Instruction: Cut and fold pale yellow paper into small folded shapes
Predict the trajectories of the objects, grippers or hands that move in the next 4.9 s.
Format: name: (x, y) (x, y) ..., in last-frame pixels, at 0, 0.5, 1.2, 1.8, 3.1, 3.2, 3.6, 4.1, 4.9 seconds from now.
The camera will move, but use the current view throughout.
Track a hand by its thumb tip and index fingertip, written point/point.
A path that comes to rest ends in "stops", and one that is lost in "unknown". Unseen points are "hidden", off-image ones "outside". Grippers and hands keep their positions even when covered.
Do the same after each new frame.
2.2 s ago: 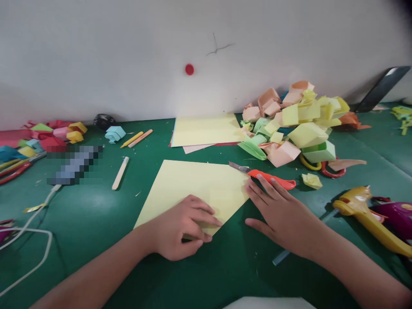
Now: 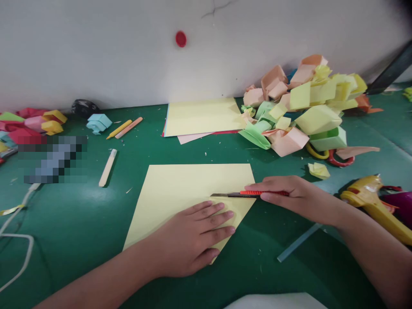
pale yellow paper sheet with folded corner: (189, 200) (189, 200) (189, 200) (190, 200) (184, 197) (184, 197) (184, 196) (191, 197) (215, 187)
red utility knife: (254, 194) (254, 194) (253, 194) (275, 165) (273, 169) stops
left hand: (219, 253)/(236, 232) (220, 253)/(235, 231) (218, 253)/(237, 232) (216, 252)/(234, 231) (219, 254)/(225, 206) (220, 255)/(224, 208) (214, 230)/(218, 207) (217, 252)/(231, 215) (196, 222)/(209, 213)
right hand: (261, 195)/(245, 187) (261, 196)/(244, 188) (260, 196)/(243, 189) (274, 169)/(266, 156) (245, 221)/(225, 201) (241, 234)/(219, 207) (246, 232)/(223, 209) (251, 213)/(232, 187) (246, 240)/(237, 242)

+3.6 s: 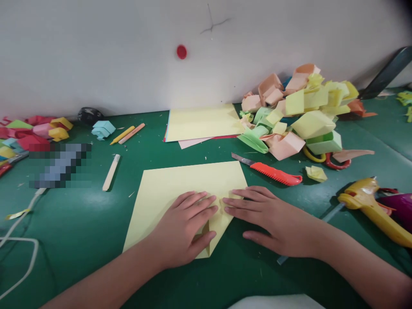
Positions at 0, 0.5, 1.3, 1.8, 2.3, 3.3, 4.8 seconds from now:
pale yellow paper sheet with folded corner: (185, 199) (192, 201) (216, 191) (217, 187) (213, 179) (212, 179) (206, 184)
cream marker pen: (111, 173) (111, 173) (111, 173) (111, 173) (111, 173) (111, 173) (163, 259)
translucent marker cap: (117, 159) (117, 159) (117, 159) (117, 159) (117, 159) (117, 159) (163, 228)
left hand: (215, 232)/(219, 210) (218, 254)/(231, 218) (197, 225)/(210, 216) (208, 231)/(210, 217) (201, 213)/(206, 205) (191, 237)/(206, 217) (147, 219)/(168, 216)
right hand: (246, 235)/(224, 212) (251, 216)/(232, 190) (246, 243)/(238, 244) (250, 231)/(240, 229) (242, 201)/(236, 185) (240, 262)/(222, 212) (226, 254)/(203, 240)

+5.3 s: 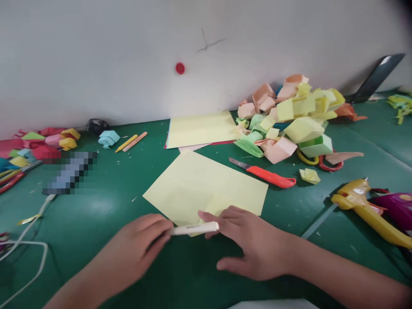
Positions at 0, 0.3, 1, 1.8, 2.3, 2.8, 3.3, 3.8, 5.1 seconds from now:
cream marker pen: (191, 229) (244, 270) (218, 235) (213, 245) (213, 247) (213, 245) (215, 242) (218, 250) (220, 244)
translucent marker cap: hidden hidden hidden (190, 295) (189, 294) (189, 294) (187, 279) (186, 275) (185, 274)
left hand: (168, 233)/(173, 233) (215, 283)/(207, 296) (219, 304)/(224, 274) (192, 285)/(202, 270) (190, 287)/(201, 273) (188, 291)/(201, 273) (184, 275)/(198, 263) (185, 272)/(196, 264) (184, 272)/(195, 268)
right hand: (221, 268)/(200, 215) (226, 304)/outside (207, 244)/(209, 236) (205, 251)/(215, 260) (205, 252)/(212, 260) (206, 250)/(214, 258) (207, 247)/(218, 256) (209, 249)/(218, 260) (215, 243)/(222, 254)

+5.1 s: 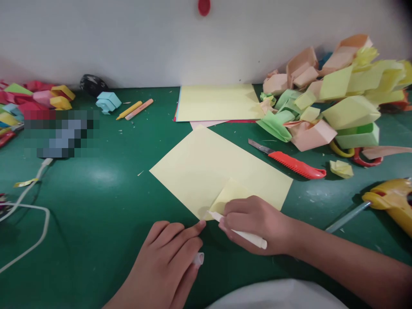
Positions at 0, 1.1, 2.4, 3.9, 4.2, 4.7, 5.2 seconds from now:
cream marker pen: (238, 230) (244, 226) (314, 238) (243, 202) (243, 204) (242, 215) (245, 216)
translucent marker cap: (198, 258) (227, 270) (237, 254) (154, 180) (170, 157) (219, 178) (218, 179)
left hand: (194, 254)/(206, 250) (220, 264)/(224, 246) (225, 248)/(230, 235) (161, 178)/(175, 191) (177, 156)/(189, 169) (224, 184)/(235, 181) (223, 183)/(234, 182)
right hand: (229, 228)/(237, 239) (232, 223)/(219, 218) (284, 238)/(271, 221) (234, 209)/(236, 206) (235, 211)/(235, 206) (231, 221)/(234, 221) (233, 218)/(237, 225)

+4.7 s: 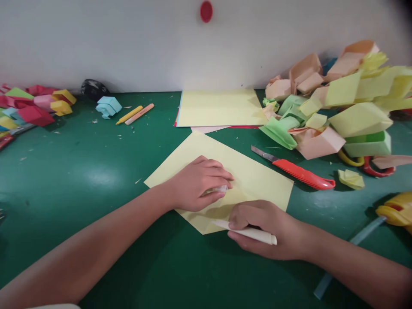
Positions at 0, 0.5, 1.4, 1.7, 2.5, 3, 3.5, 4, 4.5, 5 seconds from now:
cream marker pen: (246, 231) (249, 233) (250, 231) (252, 229) (254, 225) (253, 226) (255, 218) (254, 216) (255, 215) (255, 211)
translucent marker cap: (221, 189) (220, 189) (221, 189) (222, 188) (221, 189) (222, 188) (216, 192) (238, 260) (243, 257) (242, 252)
left hand: (226, 196)/(238, 192) (225, 194)/(237, 193) (226, 195)/(238, 192) (225, 194)/(238, 192) (226, 192)/(233, 189) (225, 192)/(233, 189) (220, 196)/(232, 189) (233, 251)/(239, 235) (238, 253)/(242, 235) (240, 251)/(243, 231)
right hand: (234, 237)/(238, 238) (237, 234)/(242, 244) (239, 234)/(242, 242) (239, 228)/(247, 237) (241, 222)/(251, 231) (242, 223)/(249, 233) (243, 217)/(251, 225) (243, 215)/(250, 223) (242, 211)/(253, 223) (243, 208)/(254, 219)

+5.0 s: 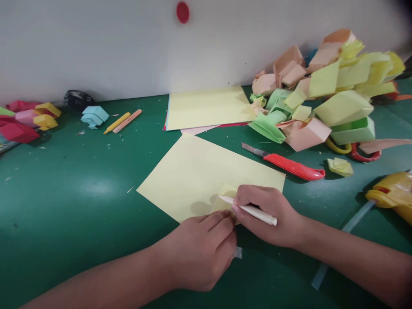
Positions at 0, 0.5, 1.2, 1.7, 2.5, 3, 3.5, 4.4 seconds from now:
cream marker pen: (248, 209) (246, 219) (245, 221) (244, 220) (246, 212) (250, 201) (251, 196) (252, 193)
translucent marker cap: (238, 252) (238, 254) (242, 264) (242, 265) (241, 263) (241, 262) stops
left hand: (236, 251)/(238, 230) (235, 252)/(233, 238) (236, 265)/(240, 242) (234, 265)/(240, 243) (230, 264)/(240, 240) (229, 263)/(239, 239) (231, 261)/(239, 238) (231, 265)/(240, 238)
right hand: (236, 208)/(248, 217) (235, 217)/(246, 227) (233, 223)/(241, 229) (233, 225)/(236, 227) (233, 212)/(241, 218) (237, 199)/(247, 205) (239, 195)/(248, 201) (240, 190)/(249, 196)

